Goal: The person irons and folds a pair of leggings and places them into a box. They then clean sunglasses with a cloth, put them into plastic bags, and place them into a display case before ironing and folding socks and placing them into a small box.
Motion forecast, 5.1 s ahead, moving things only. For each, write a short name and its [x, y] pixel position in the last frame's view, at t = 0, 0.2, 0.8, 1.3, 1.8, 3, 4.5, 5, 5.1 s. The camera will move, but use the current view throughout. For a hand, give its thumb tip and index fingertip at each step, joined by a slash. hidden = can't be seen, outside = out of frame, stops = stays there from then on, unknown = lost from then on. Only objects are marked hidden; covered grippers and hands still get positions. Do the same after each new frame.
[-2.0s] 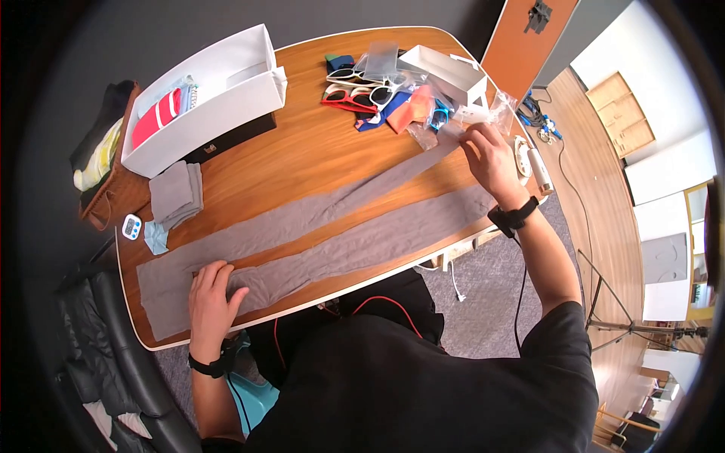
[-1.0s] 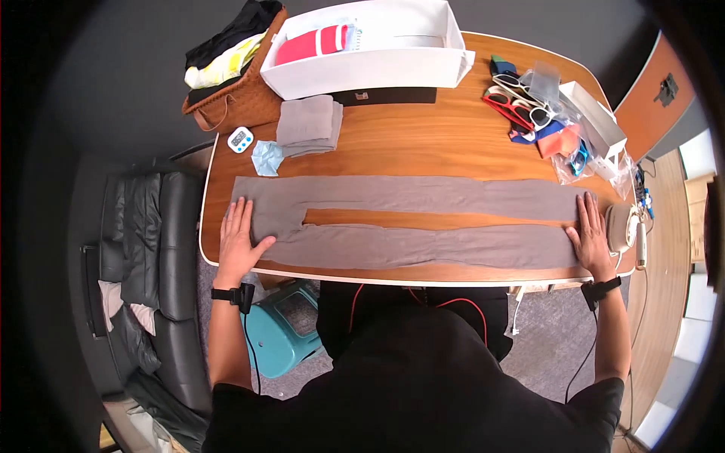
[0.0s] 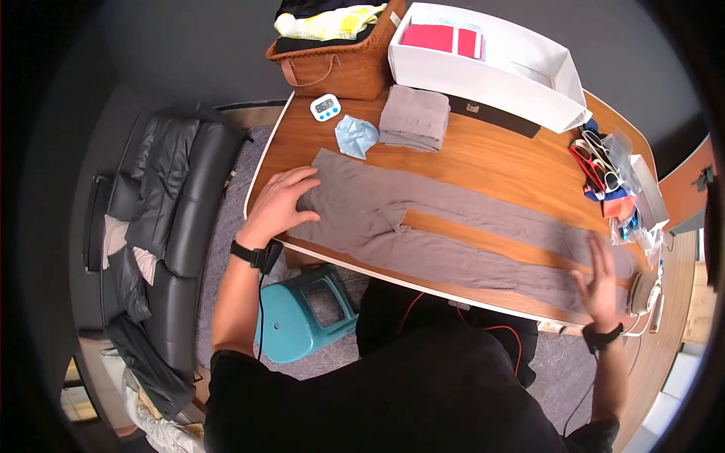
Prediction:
left hand: [317, 216]/[314, 181] [326, 215]/[319, 184] [383, 304]/[365, 249] [352, 269]/[314, 220] [346, 274]/[307, 227] [352, 276]/[334, 228] [311, 180]/[323, 156] [308, 174]/[312, 159] [306, 169]/[307, 156]
right hand: [572, 272]/[587, 237] [471, 254]/[467, 219] [402, 226]/[372, 183] [353, 225]/[333, 181] [349, 216]/[324, 176] [537, 316]/[562, 279] [610, 255]/[611, 236] [620, 245]/[622, 241] [624, 247]/[626, 242]

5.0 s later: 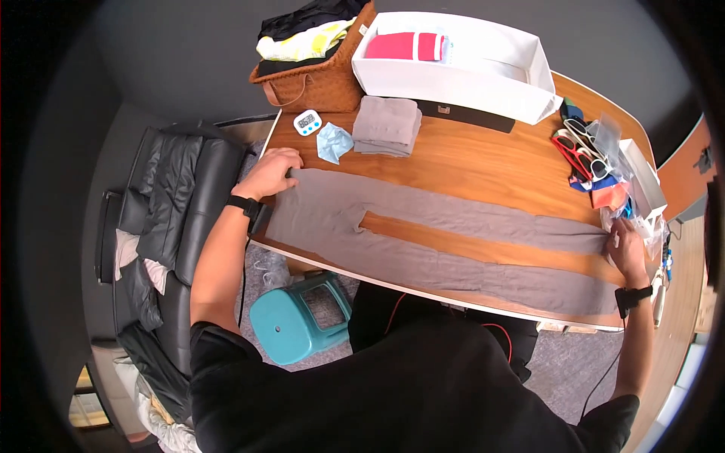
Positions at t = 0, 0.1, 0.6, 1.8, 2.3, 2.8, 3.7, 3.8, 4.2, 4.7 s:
gray leggings: [436, 238] [437, 236] [439, 251] [458, 262] [458, 269] [468, 267] [475, 264] [471, 261] [458, 263] [472, 265]
left hand: [293, 185]/[295, 172] [290, 181]/[289, 169] [278, 223]/[279, 215] [276, 226]/[277, 217] [266, 224]/[269, 215] [268, 228]/[270, 220] [285, 241]/[290, 233] [285, 243]/[289, 234] [333, 257]/[334, 248] [431, 277]/[433, 269]
right hand: [614, 237]/[615, 231] [618, 238]/[620, 232] [613, 286]/[615, 281] [615, 297]/[615, 290] [613, 313]/[616, 308] [614, 315]/[615, 308] [601, 291]/[607, 275] [603, 289]/[607, 273] [570, 299]/[574, 286] [537, 298]/[538, 289]

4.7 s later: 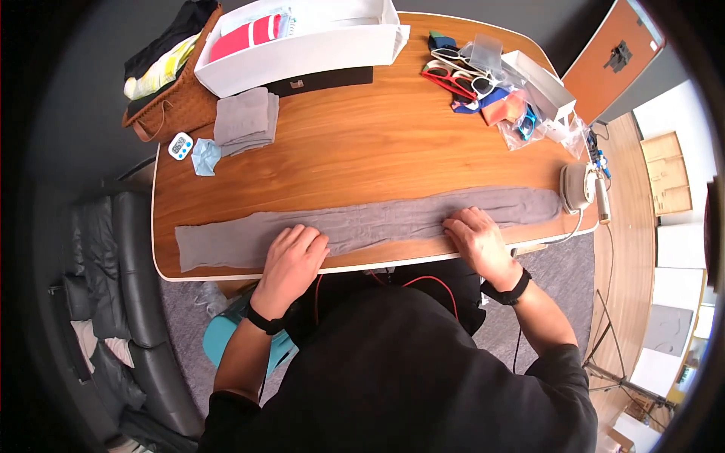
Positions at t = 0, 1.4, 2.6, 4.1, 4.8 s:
left hand: [326, 252]/[323, 243] [322, 242]/[314, 228] [227, 245]/[184, 229] [207, 250]/[176, 228] [211, 245]/[180, 225]
right hand: [451, 234]/[449, 224] [510, 209]/[515, 194] [526, 197]/[538, 172] [506, 206]/[531, 179] [517, 186]/[539, 162]

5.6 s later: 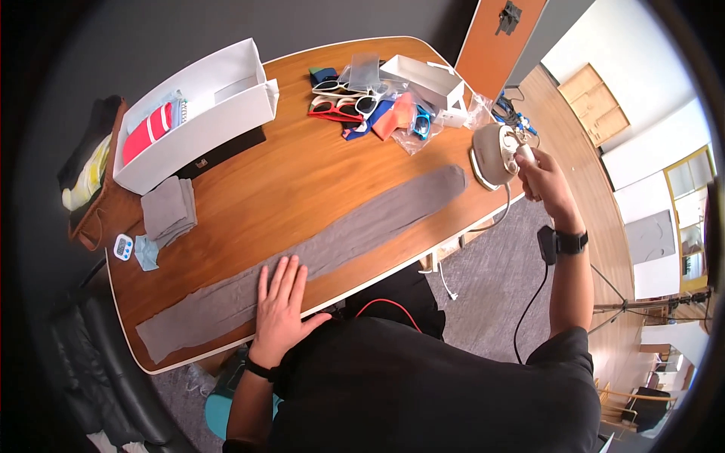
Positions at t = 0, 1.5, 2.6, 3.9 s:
cream handheld iron: [500, 155] [430, 191] hidden [473, 170]
left hand: [328, 316]/[303, 267] [332, 314]/[316, 265] [328, 311]/[317, 264] unknown
right hand: [514, 158]/[514, 169] [441, 193]/[443, 189] unknown

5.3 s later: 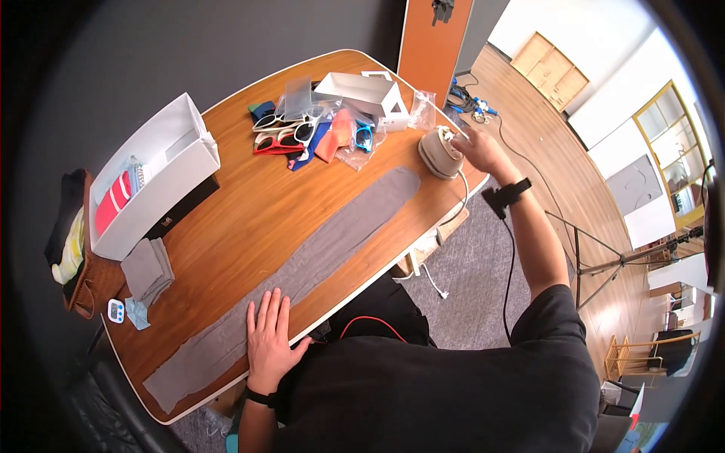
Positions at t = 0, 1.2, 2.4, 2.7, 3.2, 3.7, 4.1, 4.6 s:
cream handheld iron: [444, 152] [445, 151] [445, 151] [445, 151] [443, 152] [416, 182] [299, 279] [299, 277]
right hand: [454, 139]/[461, 134] [393, 198]/[401, 190] [397, 203]/[404, 199] [411, 190]/[417, 188] [457, 147]/[468, 139] [447, 187]/[442, 191] [312, 275]/[319, 287] [299, 283]/[309, 289]

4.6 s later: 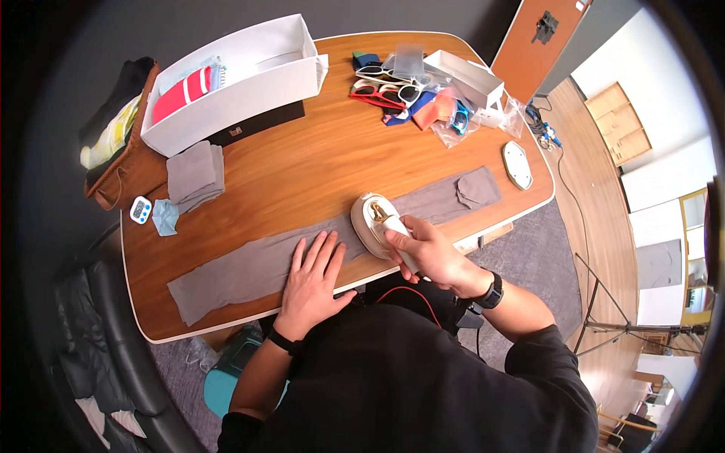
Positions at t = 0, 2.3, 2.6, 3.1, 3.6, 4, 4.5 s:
cream handheld iron: [381, 225] [449, 194] [443, 197] [416, 210] [391, 219] [417, 216] [513, 177]
right hand: [385, 230]/[387, 240] [463, 190]/[459, 203] [457, 192]/[453, 207] [428, 212]/[425, 222] [398, 225]/[399, 233] [431, 221]/[428, 229] [535, 184]/[532, 196]

